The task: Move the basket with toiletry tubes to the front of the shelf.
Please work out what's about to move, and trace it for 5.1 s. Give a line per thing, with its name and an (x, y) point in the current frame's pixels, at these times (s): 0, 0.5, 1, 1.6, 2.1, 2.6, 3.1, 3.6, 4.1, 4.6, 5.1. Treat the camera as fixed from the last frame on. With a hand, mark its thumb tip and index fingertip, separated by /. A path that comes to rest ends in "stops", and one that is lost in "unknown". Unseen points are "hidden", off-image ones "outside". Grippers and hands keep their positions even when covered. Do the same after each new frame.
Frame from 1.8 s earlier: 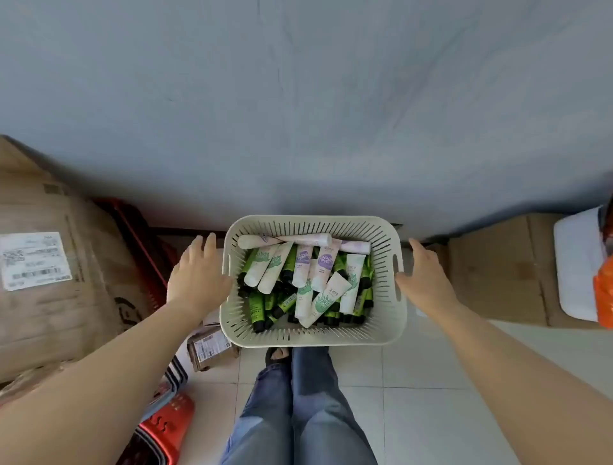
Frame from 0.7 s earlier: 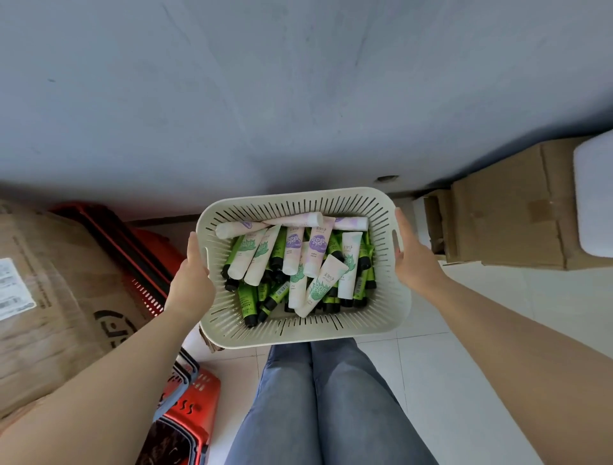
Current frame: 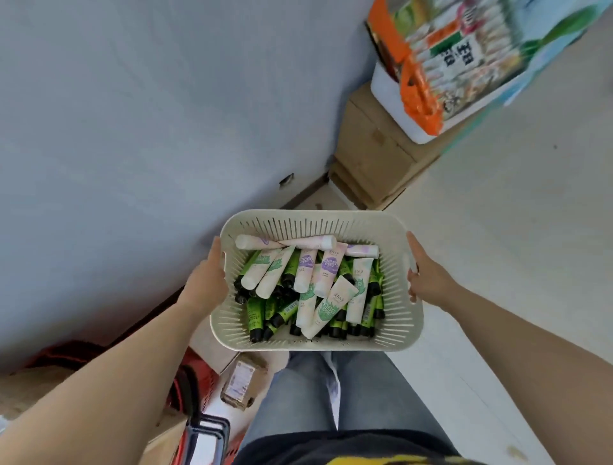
cream slotted plastic basket: (317, 280) (479, 284) outside outside outside outside outside outside outside outside outside
left hand: (223, 279)/(219, 237) (386, 236)/(401, 195) (589, 214)/outside outside outside outside outside outside outside outside outside
right hand: (403, 272)/(407, 229) (584, 337)/(601, 282) outside outside outside outside outside outside outside outside outside

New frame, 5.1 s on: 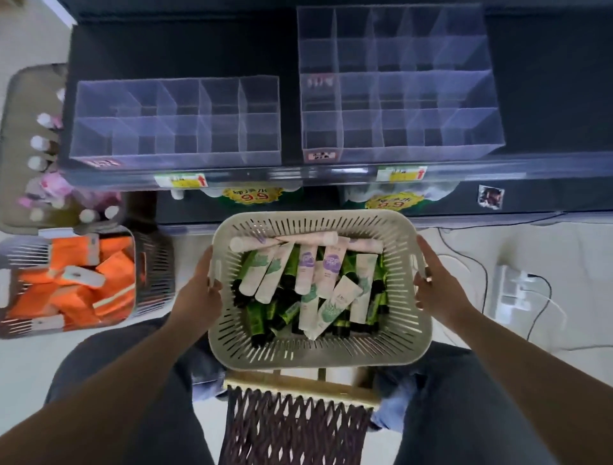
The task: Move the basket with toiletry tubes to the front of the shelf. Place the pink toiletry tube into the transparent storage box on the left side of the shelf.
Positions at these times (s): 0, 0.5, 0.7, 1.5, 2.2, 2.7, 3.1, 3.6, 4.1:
pink tube with purple label: (309, 239) (309, 239) (309, 239) (309, 239) (309, 239) (309, 239) (300, 241) (301, 242) (303, 251)
left hand: (214, 291)/(211, 245) (226, 283)/(219, 243) (227, 281)/(223, 242) (224, 295)/(223, 259) (250, 271)/(257, 261) (264, 246)/(267, 239) (262, 239)/(264, 234) (269, 240)/(266, 236) (273, 241)/(269, 236)
right hand: (414, 279)/(411, 233) (410, 276)/(401, 238) (409, 277)/(401, 239) (407, 294)/(403, 264) (354, 268)/(348, 250) (333, 235)/(334, 232) (316, 229)/(325, 234) (304, 236)/(310, 236) (300, 251)/(301, 246)

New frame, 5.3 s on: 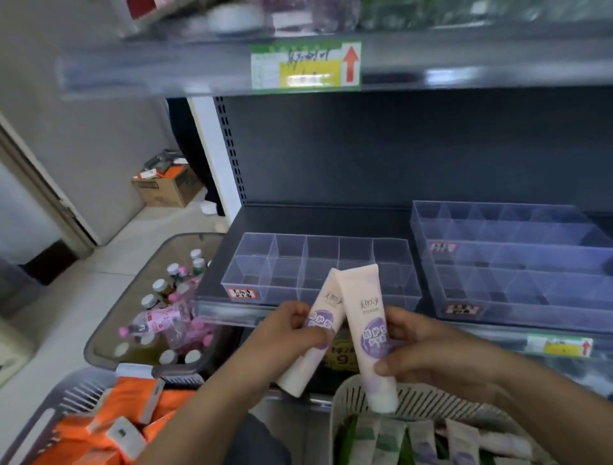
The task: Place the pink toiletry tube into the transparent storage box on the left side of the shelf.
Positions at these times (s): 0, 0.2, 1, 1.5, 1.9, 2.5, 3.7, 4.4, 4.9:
pink tube with purple label: (314, 334) (281, 280) (247, 207) (254, 224) (253, 226) (248, 223) (248, 235) stops
pink tube with purple label: (371, 337) (331, 273) (285, 216) (282, 226) (283, 228) (282, 235) stops
pink tube with purple label: (423, 443) (423, 443) (423, 443) (423, 443) (423, 443) (423, 443) (423, 443) outside outside
pink tube with purple label: (464, 443) (464, 443) (464, 443) (464, 443) (464, 443) (464, 443) (464, 443) outside outside
left hand: (335, 338)/(323, 317) (292, 277)/(291, 265) (255, 211)/(241, 198) (260, 231)/(249, 212) (259, 233)/(244, 209) (256, 231)/(227, 206) (455, 454)/(441, 416) (431, 452)/(424, 422) (439, 445)/(428, 422)
right hand: (375, 374)/(353, 322) (326, 297)/(315, 262) (280, 227)/(280, 213) (278, 237)/(280, 223) (280, 236)/(282, 223) (318, 237)/(320, 205) (488, 455)/(473, 409) (459, 444)/(462, 421) (454, 453)/(458, 426)

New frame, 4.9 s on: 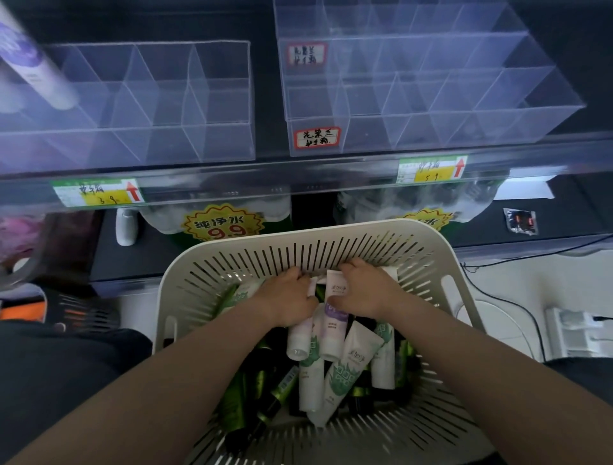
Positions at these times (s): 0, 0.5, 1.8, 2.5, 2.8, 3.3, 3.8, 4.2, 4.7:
pink tube with purple label: (302, 326) (300, 336) (202, 277) outside outside outside (56, 19) (55, 21) (43, 28)
pink tube with purple label: (334, 316) (336, 324) (274, 277) (96, 32) outside outside (132, 23) (134, 29) (135, 29)
left hand: (316, 294)/(311, 276) (319, 299)/(308, 289) (198, 240)/(206, 224) outside outside outside outside outside outside
right hand: (326, 299)/(336, 274) (326, 306)/(336, 278) (259, 241)/(255, 225) outside outside outside outside outside outside

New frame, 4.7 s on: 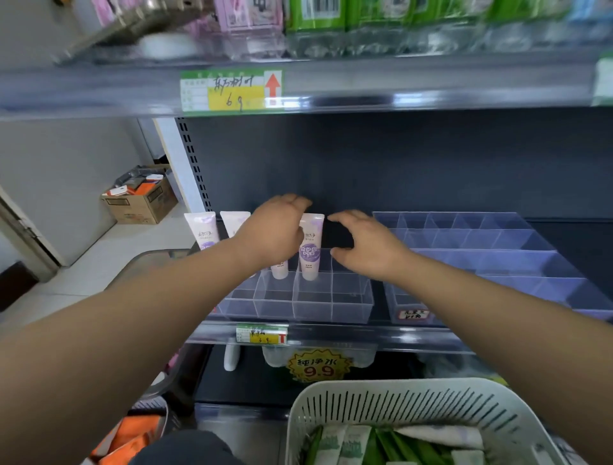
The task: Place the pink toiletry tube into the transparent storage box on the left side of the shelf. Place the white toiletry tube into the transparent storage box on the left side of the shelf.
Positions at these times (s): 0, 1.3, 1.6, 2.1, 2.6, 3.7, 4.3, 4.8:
white tube with green label: (329, 446) (329, 446) (329, 446) outside outside outside (328, 431) (236, 292)
white tube with green label: (354, 446) (354, 446) (354, 446) (354, 446) outside outside (364, 445) (279, 312)
left hand: (296, 225)/(307, 199) (366, 442)/(368, 409) (347, 444)/(351, 436) (347, 440)/(344, 433) (341, 439)/(339, 431) outside (339, 402)/(337, 393) (220, 251)/(228, 250)
right hand: (330, 247)/(327, 212) outside/(399, 420) outside/(403, 444) (362, 437)/(365, 438) (351, 453)/(356, 456) outside/(366, 459) (360, 386)/(359, 386) (293, 263)/(293, 269)

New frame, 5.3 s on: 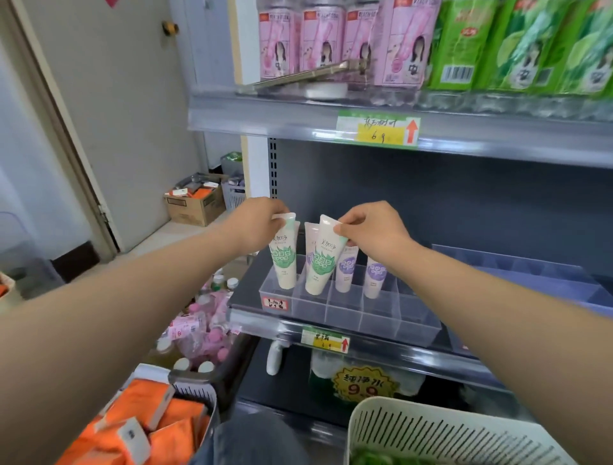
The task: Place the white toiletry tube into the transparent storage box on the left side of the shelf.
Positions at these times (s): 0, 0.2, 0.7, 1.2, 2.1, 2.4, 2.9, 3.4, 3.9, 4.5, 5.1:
white tube with green label: (284, 251) (280, 256) (278, 265) (278, 268) (277, 273) (265, 254) stops
white tube with green label: (325, 256) (317, 259) (309, 268) (306, 271) (311, 280) stops
left hand: (278, 216)/(283, 215) (274, 222)/(280, 223) (278, 232)/(286, 230) (276, 235)/(287, 233) (289, 232)/(297, 216) (339, 253)/(345, 230) (415, 344)/(420, 308) (449, 440)/(450, 413) outside outside outside
right hand: (337, 226)/(335, 227) (327, 233)/(326, 232) (317, 242)/(314, 242) (312, 244)/(307, 246) (351, 262)/(350, 246) (393, 280)/(385, 268) (469, 363)/(455, 337) outside/(484, 448) outside outside outside

